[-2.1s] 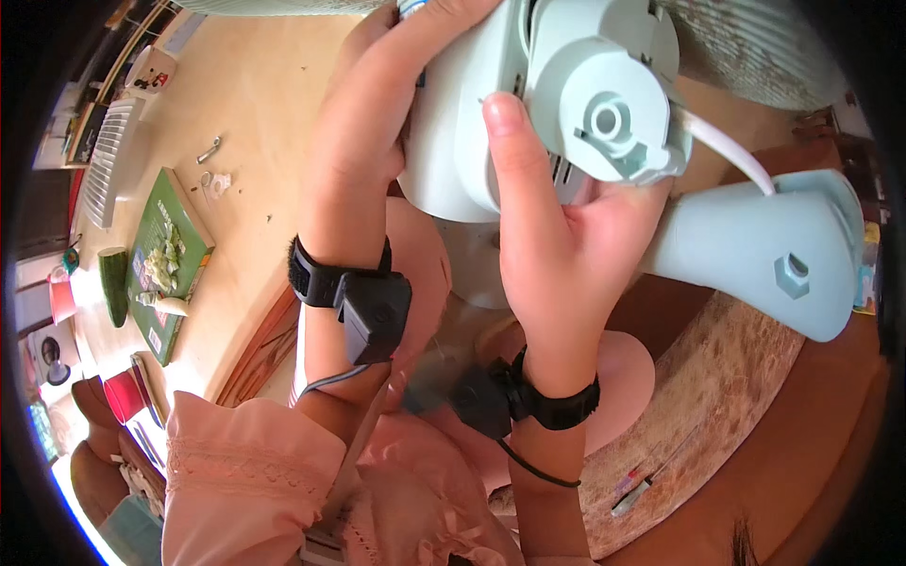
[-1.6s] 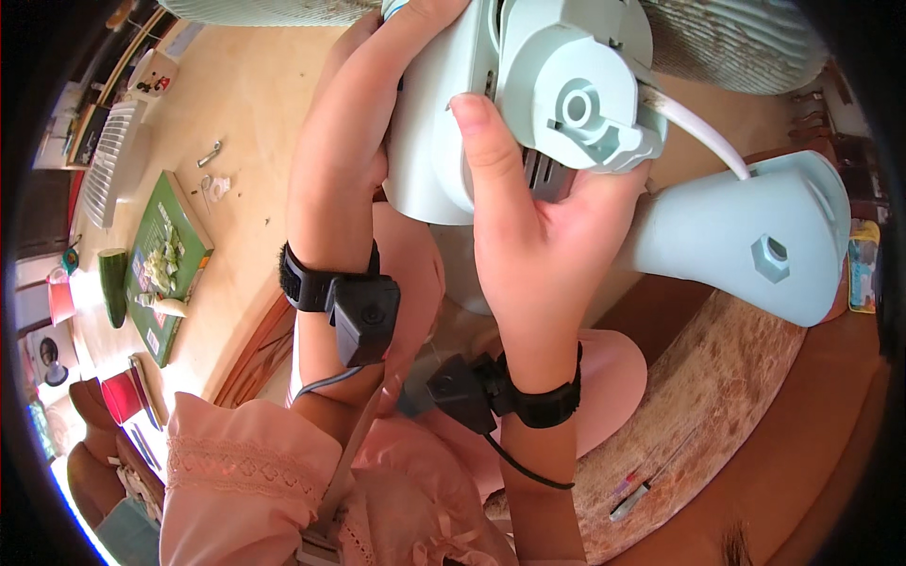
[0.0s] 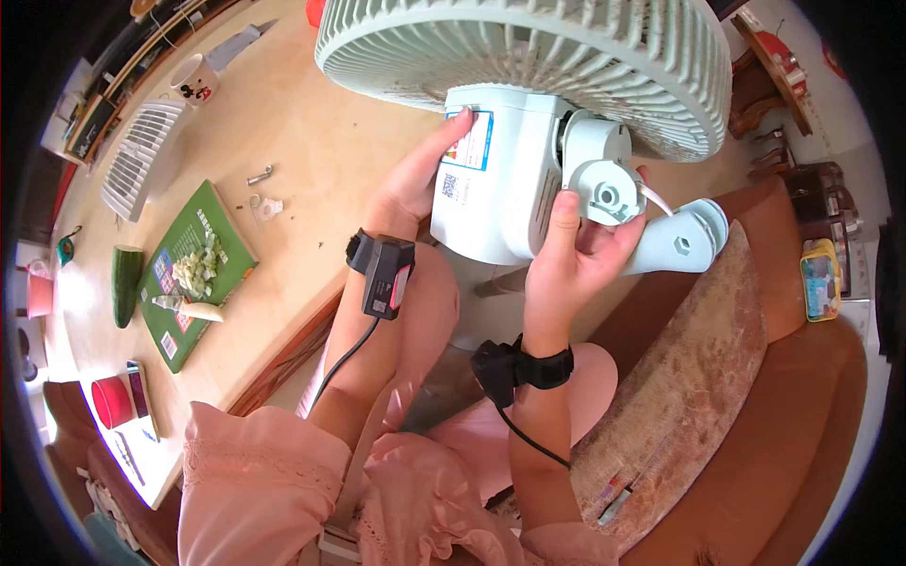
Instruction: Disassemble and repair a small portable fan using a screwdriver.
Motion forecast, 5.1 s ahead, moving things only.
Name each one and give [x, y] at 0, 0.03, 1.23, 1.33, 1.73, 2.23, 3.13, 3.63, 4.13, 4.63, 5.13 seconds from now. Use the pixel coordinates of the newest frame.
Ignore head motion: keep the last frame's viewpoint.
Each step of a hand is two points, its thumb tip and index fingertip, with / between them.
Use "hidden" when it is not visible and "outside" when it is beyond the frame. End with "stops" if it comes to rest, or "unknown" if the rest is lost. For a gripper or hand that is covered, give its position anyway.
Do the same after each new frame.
mint green fan head with grille and motor housing: [517, 106] [516, 108] [487, 100] [483, 97] [480, 88] [475, 87] [492, 19] [639, 4] [674, 31] [583, 204] [520, 177]
left hand: [453, 99]/[498, 118] [449, 97]/[497, 116] [422, 126]/[463, 131] [418, 128]/[457, 131] [397, 124]/[453, 123] [385, 114]/[445, 114] [381, 188]/[366, 64] [417, 341]/[377, 88] [477, 376]/[427, 99] [358, 409]/[355, 77] [196, 300]/[281, 121]
right hand: [561, 196]/[637, 175] [561, 196]/[637, 174] [581, 154]/[595, 135] [578, 147]/[594, 131] [560, 141]/[582, 139] [561, 141]/[589, 123] [667, 225]/[630, 134] [703, 212]/[670, 152] [692, 194]/[651, 143] unknown

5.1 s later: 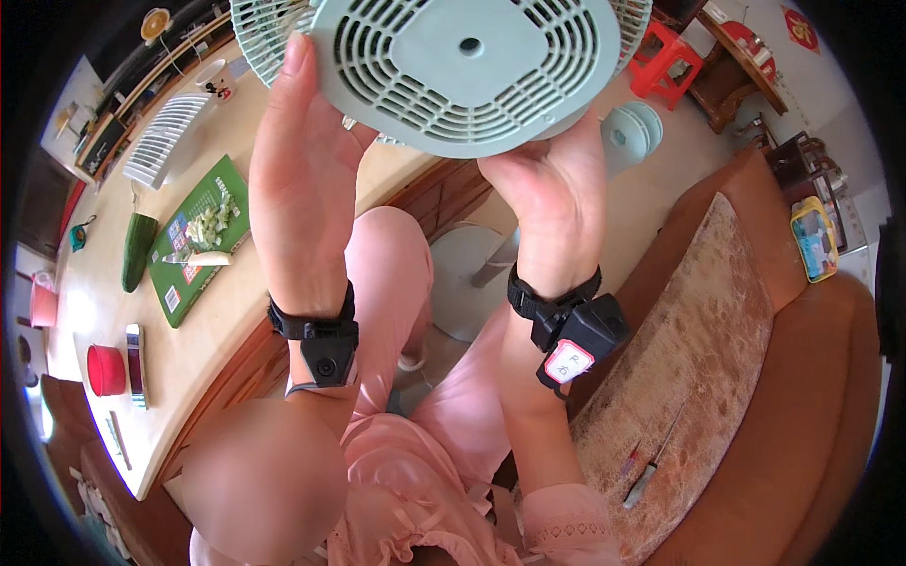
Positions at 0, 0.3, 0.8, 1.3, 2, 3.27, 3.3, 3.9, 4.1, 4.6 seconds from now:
mint green fan head with grille and motor housing: [460, 42] [466, 35] [458, 31] [450, 34] [437, 36] [430, 87] [430, 88] [433, 71] [431, 72] [447, 102]
left hand: [280, 54]/[336, 17] [275, 55]/[343, 12] [297, 41]/[360, 15] [298, 59]/[359, 27] [365, 79]/[409, 76] [380, 98]/[418, 89] [379, 97]/[418, 88] [368, 88]/[414, 81] [362, 87]/[411, 81] [356, 79]/[416, 68]
right hand: [574, 48]/[528, 22] [580, 47]/[524, 18] [573, 51]/[525, 24] [563, 61]/[524, 37] [539, 72]/[531, 69] [514, 72]/[512, 70] [515, 72]/[514, 67] [504, 79]/[503, 72] [501, 93]/[497, 80] [575, 80]/[532, 66]

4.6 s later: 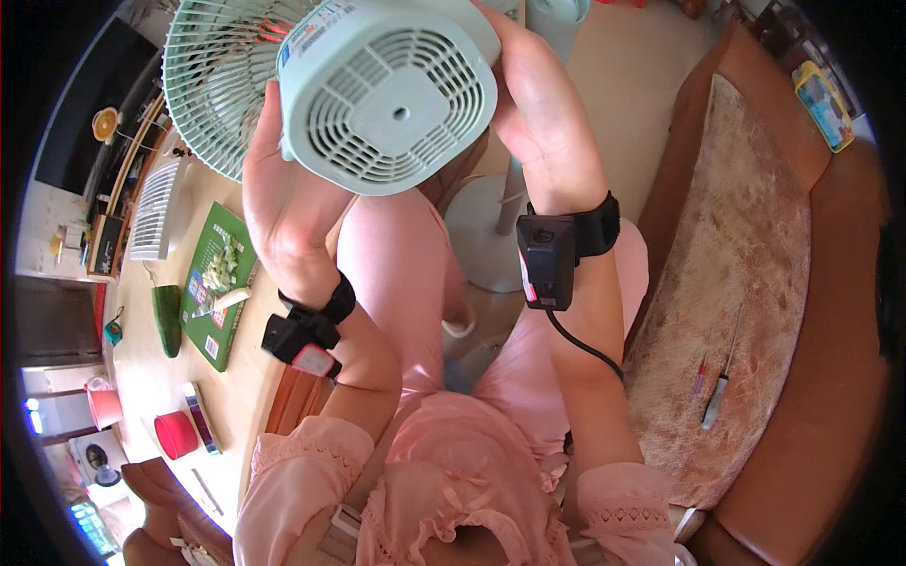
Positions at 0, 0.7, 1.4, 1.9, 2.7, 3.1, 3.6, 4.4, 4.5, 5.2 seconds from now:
mint green fan head with grille and motor housing: [361, 71] [364, 69] [366, 61] [346, 85] [345, 54] [326, 66] [327, 74] [353, 70] [350, 66] [343, 61]
left hand: [270, 92]/[316, 56] [290, 97]/[331, 56] [301, 106]/[363, 80] [347, 160]/[391, 127] [314, 124]/[350, 100] [297, 131]/[332, 106] [304, 128]/[347, 101] [341, 100]/[380, 91] [343, 95]/[382, 86] [330, 96]/[369, 83]
right hand: outside outside/[436, 6] [517, 13]/[475, 16] [498, 61]/[484, 58] [417, 33]/[432, 26] [400, 35]/[421, 22] [411, 34]/[430, 21] [436, 37]/[449, 34] [433, 32]/[446, 30] [420, 23]/[435, 23]

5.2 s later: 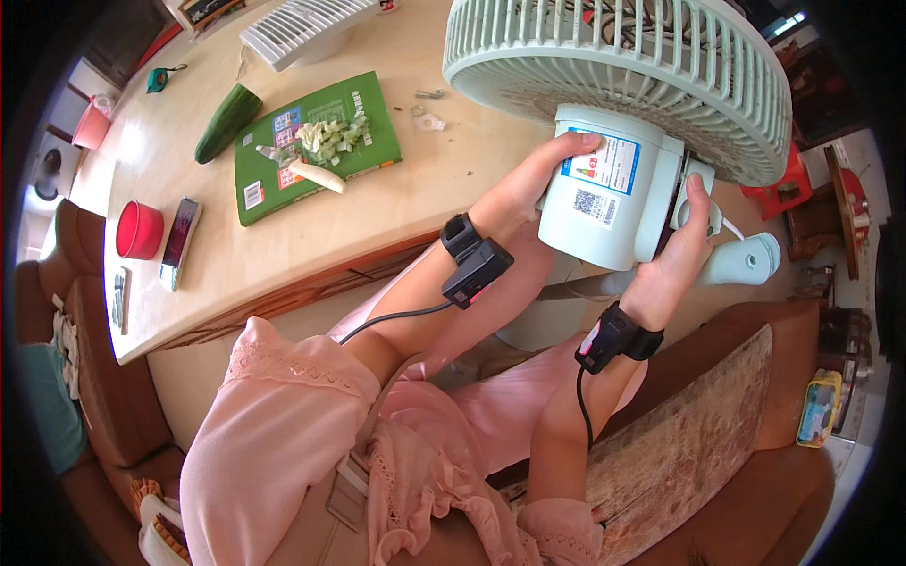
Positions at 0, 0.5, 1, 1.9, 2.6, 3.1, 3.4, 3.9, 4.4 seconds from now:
mint green fan head with grille and motor housing: [620, 120] [618, 129] [598, 140] [605, 138] [665, 213] [679, 240] [710, 194] [700, 186] [715, 204]
mint green fan stand with round base: [609, 284] [609, 284] [609, 284] [626, 288] [646, 324] [691, 308] stops
left hand: [590, 135]/[612, 152] [578, 140]/[605, 156] [546, 118]/[579, 131] [618, 98]/[631, 106] [714, 189]/[713, 194] [740, 214]/[732, 213] [729, 177]/[719, 175] [689, 182]/[681, 184] [682, 177]/[672, 177]
right hand: [695, 176]/[691, 172] [693, 184]/[690, 181] [686, 199]/[675, 184] [654, 259]/[672, 249] [702, 290]/[708, 288] [647, 344]/[646, 344] [508, 264]/[509, 261] [473, 224]/[473, 226] [460, 221]/[457, 223]

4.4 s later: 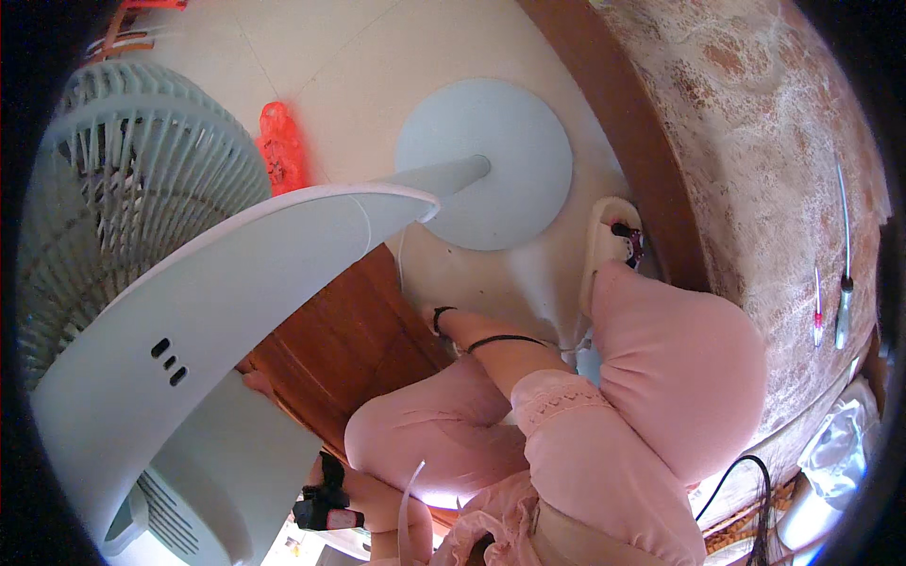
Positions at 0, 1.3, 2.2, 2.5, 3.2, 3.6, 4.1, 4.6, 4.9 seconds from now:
mint green fan head with grille and motor housing: [156, 226] [255, 412] [232, 466] [209, 501] [225, 565] outside [233, 540] [235, 493] [255, 480]
mint green fan stand with round base: [333, 226] [333, 226] [333, 226] [333, 226] [302, 309] [360, 414] [368, 456] outside outside
left hand: [234, 491]/[225, 433] [272, 560]/[247, 505] [237, 545]/[210, 479] [234, 535]/[215, 487] outside/[245, 551] outside/[275, 557] [294, 562]/[266, 530] [277, 534]/[249, 488] [279, 534]/[251, 485]
right hand: [424, 323]/[427, 319] [449, 300]/[436, 286] [449, 263]/[450, 242] [448, 142]/[454, 120] [263, 419]/[238, 372] [348, 495]/[316, 473] [363, 543]/[325, 523] outside outside

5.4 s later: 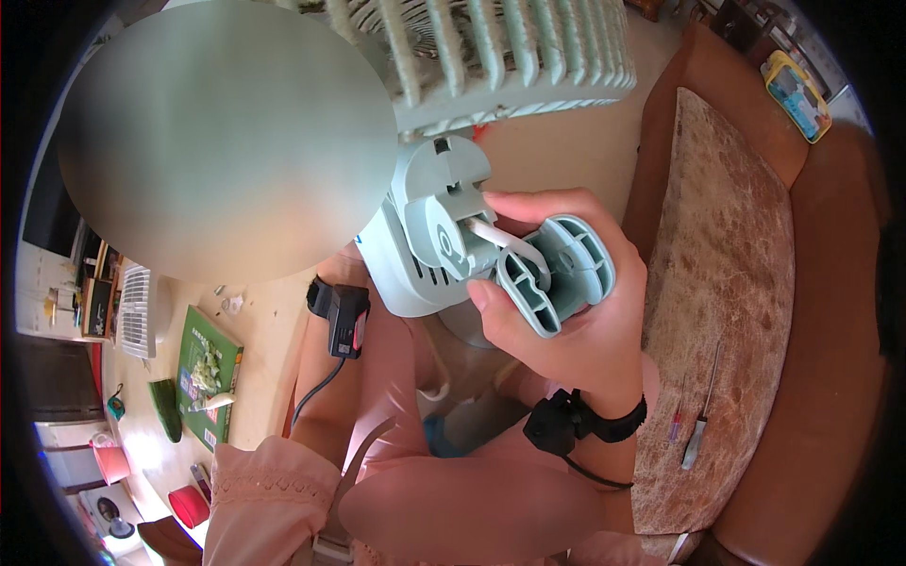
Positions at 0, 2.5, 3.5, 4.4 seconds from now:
mint green fan head with grille and motor housing: hidden [404, 167] [377, 138] [351, 145]
mint green fan stand with round base: [545, 290] [562, 287] [551, 302] [512, 332]
right hand: [487, 290]/[503, 201] [506, 309]/[540, 237] [501, 307]/[528, 230] [475, 339]/[499, 258]

